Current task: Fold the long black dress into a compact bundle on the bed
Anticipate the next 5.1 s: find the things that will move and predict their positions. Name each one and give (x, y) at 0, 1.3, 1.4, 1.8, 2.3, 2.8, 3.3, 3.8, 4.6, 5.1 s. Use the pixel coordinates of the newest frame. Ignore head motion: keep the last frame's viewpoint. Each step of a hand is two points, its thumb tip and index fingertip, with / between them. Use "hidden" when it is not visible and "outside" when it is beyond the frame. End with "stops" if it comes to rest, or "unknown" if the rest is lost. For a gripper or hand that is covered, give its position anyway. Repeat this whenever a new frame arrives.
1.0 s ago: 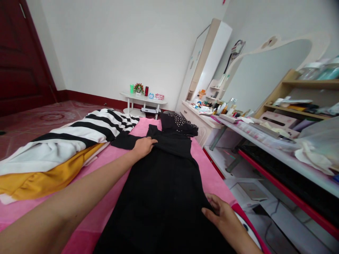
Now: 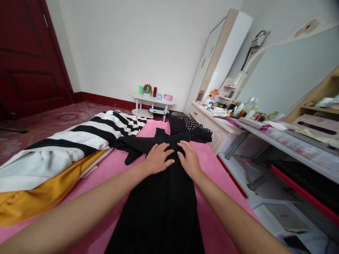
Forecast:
long black dress: (165, 182) (161, 210) (161, 213) (161, 224) (162, 230) (158, 209) (156, 202) (161, 210) (166, 207) (160, 209)
left hand: (174, 161)/(174, 151) (164, 201)/(166, 179) (157, 219)/(162, 193) outside outside (143, 164)/(137, 169) (130, 150)/(125, 134) (141, 147)/(155, 147) (185, 241)/(189, 226) (183, 212)/(190, 209)
right hand: (180, 152)/(176, 143) (179, 171)/(182, 161) (180, 171)/(182, 162) (180, 171)/(182, 162) (181, 171)/(182, 162) (182, 171)/(182, 163) (183, 171)/(182, 165) (185, 171)/(183, 165) (188, 170)/(185, 170) (186, 171)/(183, 171)

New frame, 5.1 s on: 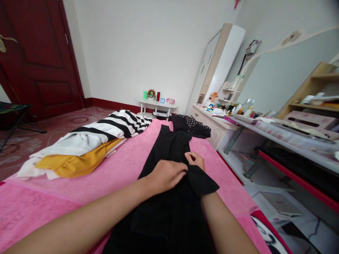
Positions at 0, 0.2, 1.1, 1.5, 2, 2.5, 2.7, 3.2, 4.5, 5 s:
long black dress: (167, 178) (166, 179) (168, 177) (168, 175) (168, 171) (170, 170) (169, 173) (167, 179) (165, 181) (165, 181)
left hand: (184, 171)/(189, 171) (161, 135)/(164, 135) (166, 154)/(170, 150) (166, 158)/(168, 150) (173, 164)/(168, 150) (168, 154)/(168, 150) (167, 157)/(168, 150) (165, 162)/(170, 158) (158, 143)/(159, 153) unknown
right hand: (187, 154)/(185, 155) (183, 157)/(183, 149) (189, 155)/(184, 153) (184, 145)/(183, 148) (183, 139)/(183, 141) (184, 143)/(184, 144) (183, 144)/(183, 142) (190, 168)/(179, 158) (172, 161)/(176, 166) (170, 160)/(173, 160)

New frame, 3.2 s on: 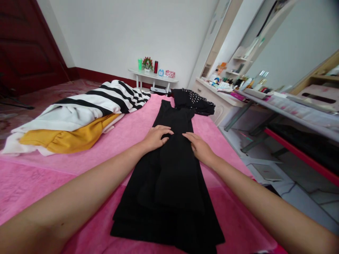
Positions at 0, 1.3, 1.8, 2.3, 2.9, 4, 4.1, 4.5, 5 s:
long black dress: (171, 154) (169, 157) (168, 156) (166, 159) (166, 158) (175, 155) (174, 156) (174, 157) (177, 131)
left hand: (168, 138)/(174, 134) (162, 118)/(163, 128) unknown
right hand: (193, 144)/(182, 134) (175, 138)/(180, 142) (174, 136)/(177, 137) (197, 169)/(192, 172) (161, 174)/(159, 173) (215, 187)/(202, 177) (219, 187)/(200, 169) (196, 177)/(179, 172) (194, 122)/(196, 127)

